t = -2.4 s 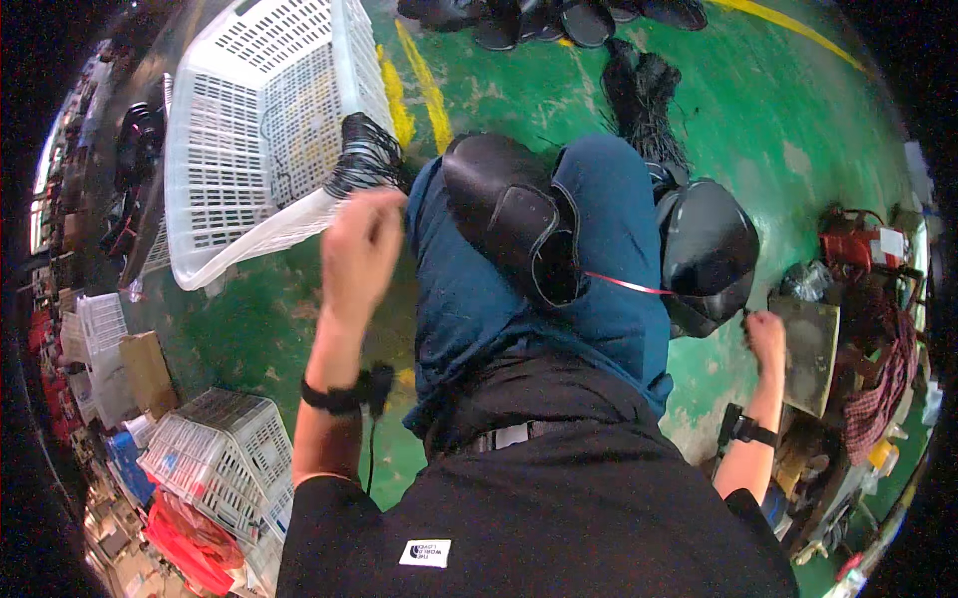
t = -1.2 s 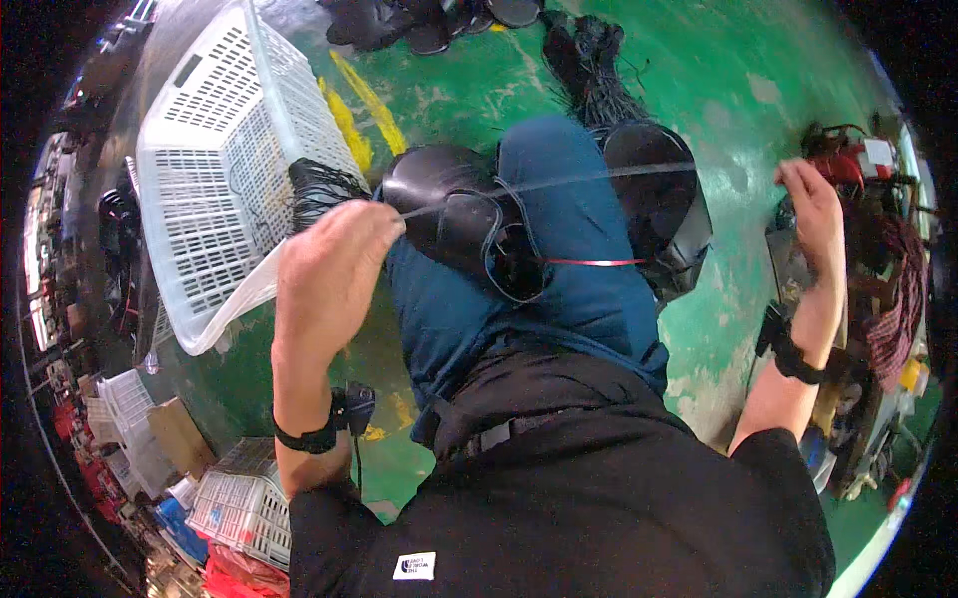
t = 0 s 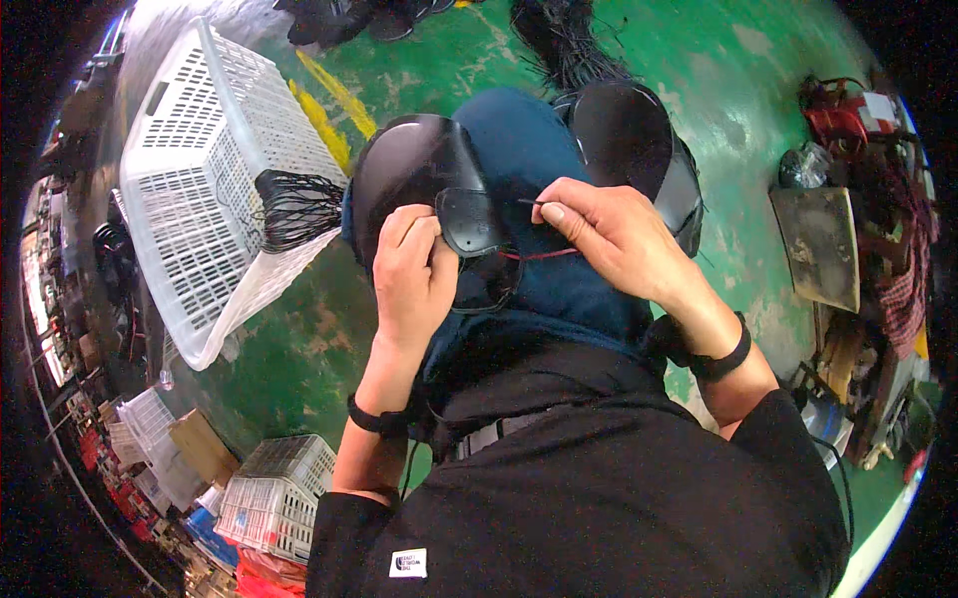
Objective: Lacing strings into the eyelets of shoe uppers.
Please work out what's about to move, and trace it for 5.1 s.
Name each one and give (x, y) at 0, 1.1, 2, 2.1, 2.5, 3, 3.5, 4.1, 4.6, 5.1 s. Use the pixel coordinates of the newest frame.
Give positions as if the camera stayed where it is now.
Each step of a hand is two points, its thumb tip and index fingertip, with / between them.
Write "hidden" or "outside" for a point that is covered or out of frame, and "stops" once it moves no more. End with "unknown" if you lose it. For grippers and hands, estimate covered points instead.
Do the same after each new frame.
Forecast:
black leather shoe upper: (434, 202) (436, 167) (428, 166) (421, 170) (461, 177) (462, 188) (452, 181) (412, 169) (398, 202) (349, 210)
black shoelace: (501, 202) (482, 178) hidden hidden hidden (442, 226) (444, 222) (418, 227) (433, 228) (394, 227)
left hand: (442, 241)/(443, 231) (465, 212)/(465, 184) (455, 230)/(454, 208) (452, 238)/(448, 217) (466, 234)/(455, 223) (449, 246)/(431, 235) (413, 236)/(419, 218) (402, 225)/(409, 219) (150, 272)/(166, 265) (96, 316)/(97, 299)
right hand: (550, 210)/(550, 210) (507, 193)/(521, 188) (473, 230)/(457, 191) (479, 239)/(462, 199) (487, 238)/(493, 217) (458, 197)/(456, 204) (470, 218)/(473, 209) (436, 236)/(448, 222) (607, 197)/(609, 194) (849, 97)/(840, 97)

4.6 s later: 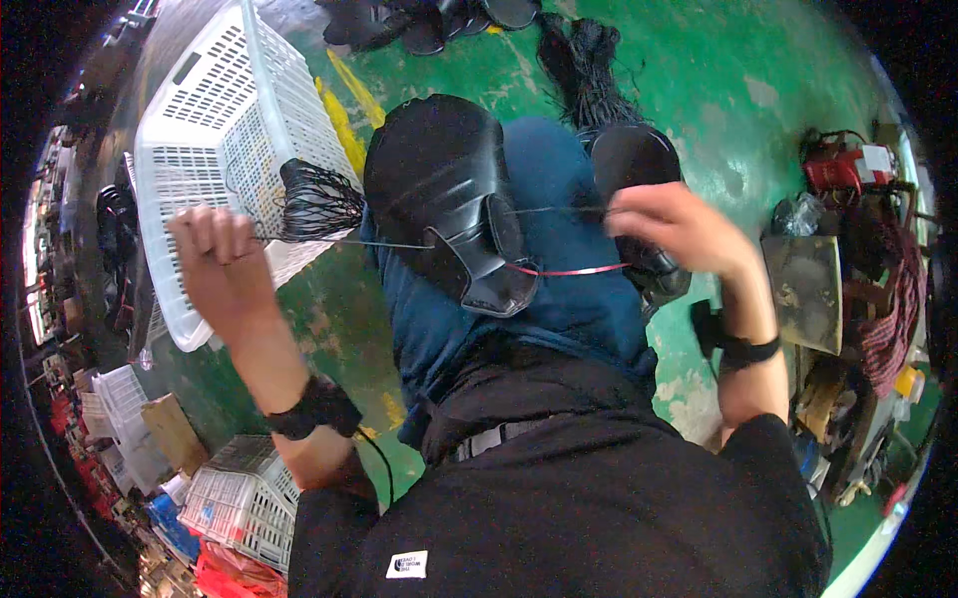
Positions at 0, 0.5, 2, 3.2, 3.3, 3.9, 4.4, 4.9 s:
black leather shoe upper: (446, 202) (426, 193) (437, 213) (442, 215) (442, 215) (435, 198) (463, 193) (461, 190)
black shoelace: (472, 232) (461, 217) (441, 248) (433, 248) (428, 256) (505, 233) (497, 233) (516, 226)
left hand: (173, 225)/(192, 222) (105, 257)/(110, 240) (433, 283)/(426, 252) (238, 287)/(242, 283) (160, 333)/(162, 338) (489, 236)/(498, 221) (497, 239)/(506, 197) (509, 229)/(517, 191)
right hand: (623, 227)/(622, 226) (846, 153)/(837, 154) (460, 254)/(470, 244) (512, 160)/(507, 143) (537, 167)/(538, 149) (532, 233)/(523, 227) (531, 220)/(523, 224) (533, 219)/(527, 221)

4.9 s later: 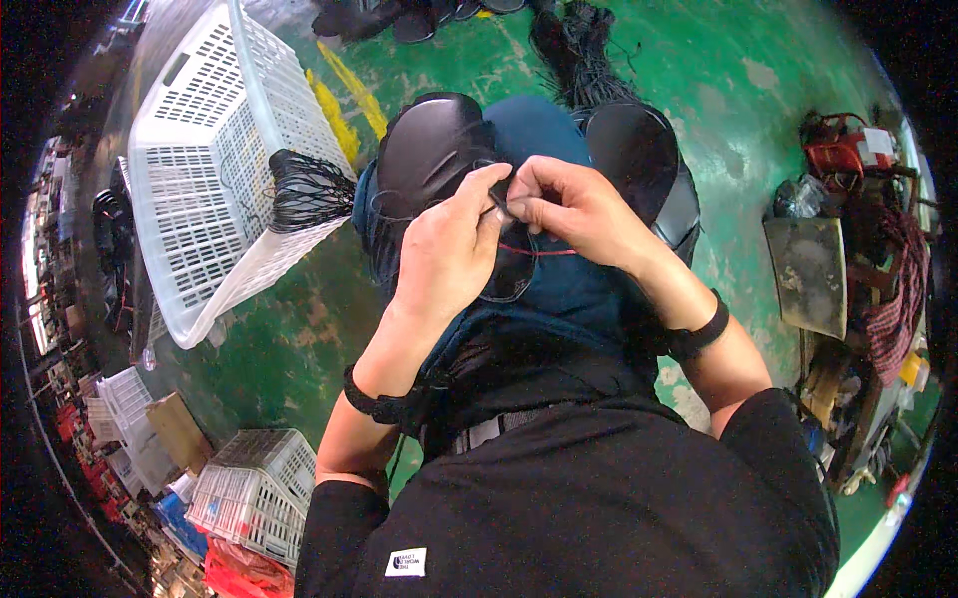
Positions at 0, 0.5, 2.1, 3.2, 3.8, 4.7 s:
black leather shoe upper: (442, 172) (434, 196) (447, 168) (427, 184) (418, 173) (438, 206)
black shoelace: (501, 206) (474, 207) (495, 168) (443, 223) (428, 223) (450, 219)
left hand: (495, 210)/(501, 171) (394, 188)/(404, 148) (493, 181)/(485, 184) (417, 244)/(425, 228) (418, 235)/(421, 223) (263, 266)/(274, 263)
right hand: (519, 199)/(513, 201) (659, 90)/(640, 93) (516, 160)/(507, 165) (450, 230)/(454, 220) (440, 218)/(439, 213) (524, 208)/(497, 162)

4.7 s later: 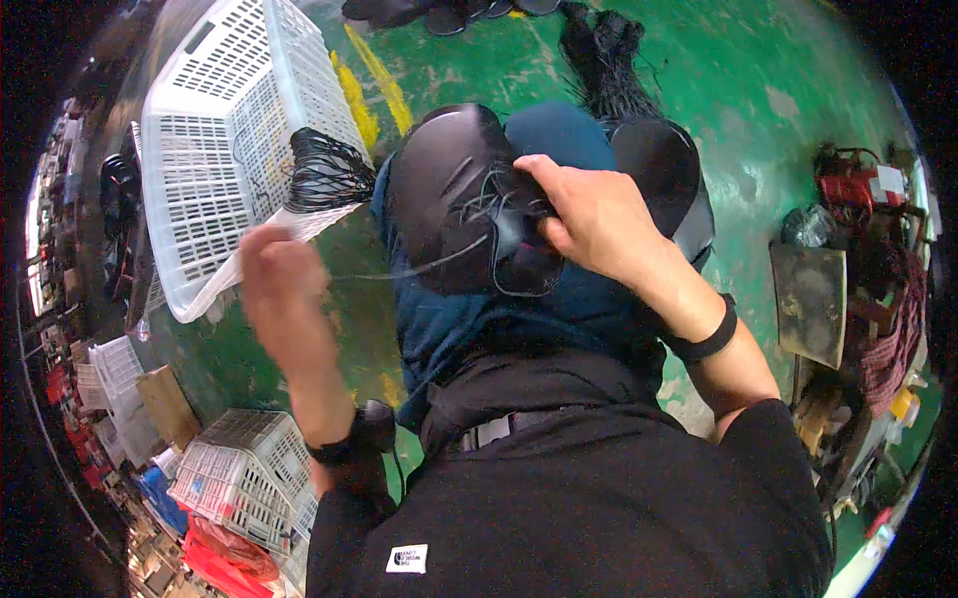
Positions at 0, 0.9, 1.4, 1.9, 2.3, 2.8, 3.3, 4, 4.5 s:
black leather shoe upper: (467, 202) (469, 197) (469, 197) (469, 197) (469, 197) (469, 197) (470, 175) (479, 184) (474, 189)
black shoelace: (479, 217) (517, 190) (499, 201) (496, 189) (468, 175) (470, 161) (538, 150) (542, 201) (551, 185)
left hand: (282, 243)/(293, 241) (471, 44)/(480, 37) (406, 79)/(416, 78) (299, 91)/(330, 63) (390, 3)/outside outside (550, 230)/(547, 208) (513, 214)/(511, 212) (500, 194)/(506, 200)
right hand: (551, 214)/(530, 165) outside (650, 1)/outside (532, 129)/(553, 131) (466, 32)/(461, 59) (455, 6)/(448, 74) (582, 21)/(534, 55) (592, 151)/(598, 71) (630, 183)/(623, 209)

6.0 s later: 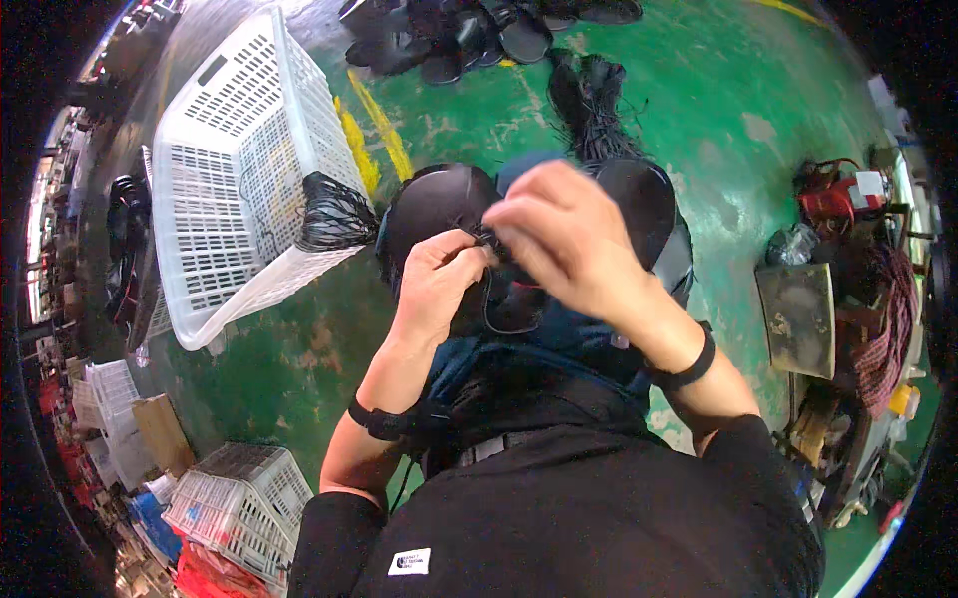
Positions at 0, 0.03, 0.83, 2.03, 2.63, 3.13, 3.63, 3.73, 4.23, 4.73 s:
black leather shoe upper: (452, 232) (453, 226) (460, 235) (467, 245) (658, 176) hidden hidden hidden hidden hidden
small stack of black shoe uppers: hidden hidden hidden hidden (472, 229) (472, 229) (519, 260) (520, 257) (632, 174) (577, 150)
bundle of black shoe uppers: hidden hidden hidden hidden (510, 220) (510, 220) (510, 220) (510, 220) (510, 220) (560, 235)
left hand: (486, 256)/(491, 267) (485, 254)/(489, 265) (477, 251)/(489, 268) (484, 292)/(464, 244) (371, 290)/(378, 294) (379, 277)/(380, 280) (389, 298)/(388, 301) (385, 312)/(385, 314) (369, 313)/(370, 311) (550, 303)/(541, 301)
right hand: (508, 235)/(500, 216) (506, 243)/(500, 225) (503, 256)/(502, 247) (534, 228)/(542, 230) (708, 217)/(698, 213) (779, 245)/(785, 238) (571, 246)/(556, 213) (564, 257)/(545, 232) (685, 160)/(688, 158) (656, 149)/(646, 139)

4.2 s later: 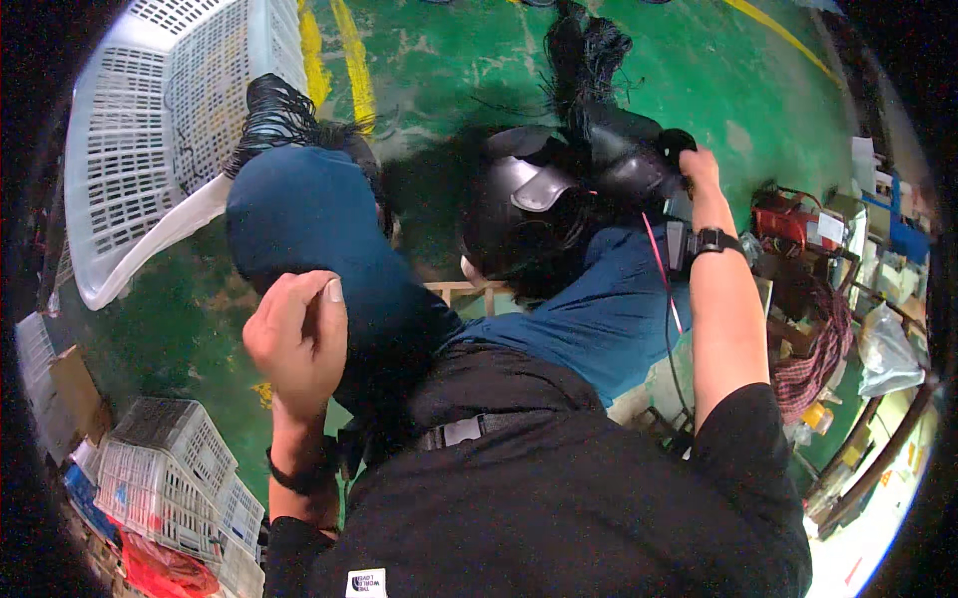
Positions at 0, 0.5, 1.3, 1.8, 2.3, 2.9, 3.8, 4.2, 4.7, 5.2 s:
small stack of black shoe uppers: (632, 154) (599, 118) (507, 149) (650, 118) (689, 121) (673, 122) (617, 176) (590, 201) (614, 188) (698, 213)
bundle of black shoe uppers: (524, 202) (539, 195) (562, 241) (562, 241) (594, 147) (564, 140) (531, 150) (497, 165) (525, 165) (538, 169)
left hand: (330, 280)/(334, 279) (512, 265)/(498, 259) (529, 158)/(531, 136) (501, 177)/(504, 184) (543, 149)/(549, 170) (556, 114)/(559, 120) (539, 150)/(540, 159) (504, 163)/(506, 171) (522, 164)/(532, 165) (506, 169)/(514, 159)
right hand: (679, 154)/(680, 152) (665, 139)/(655, 124) (555, 172)/(561, 128) (665, 161)/(657, 154) (681, 170)/(667, 153) (706, 159)/(688, 155) (649, 189)/(639, 188) (580, 225)/(568, 209) (573, 242)/(587, 207) (660, 263)/(660, 236)

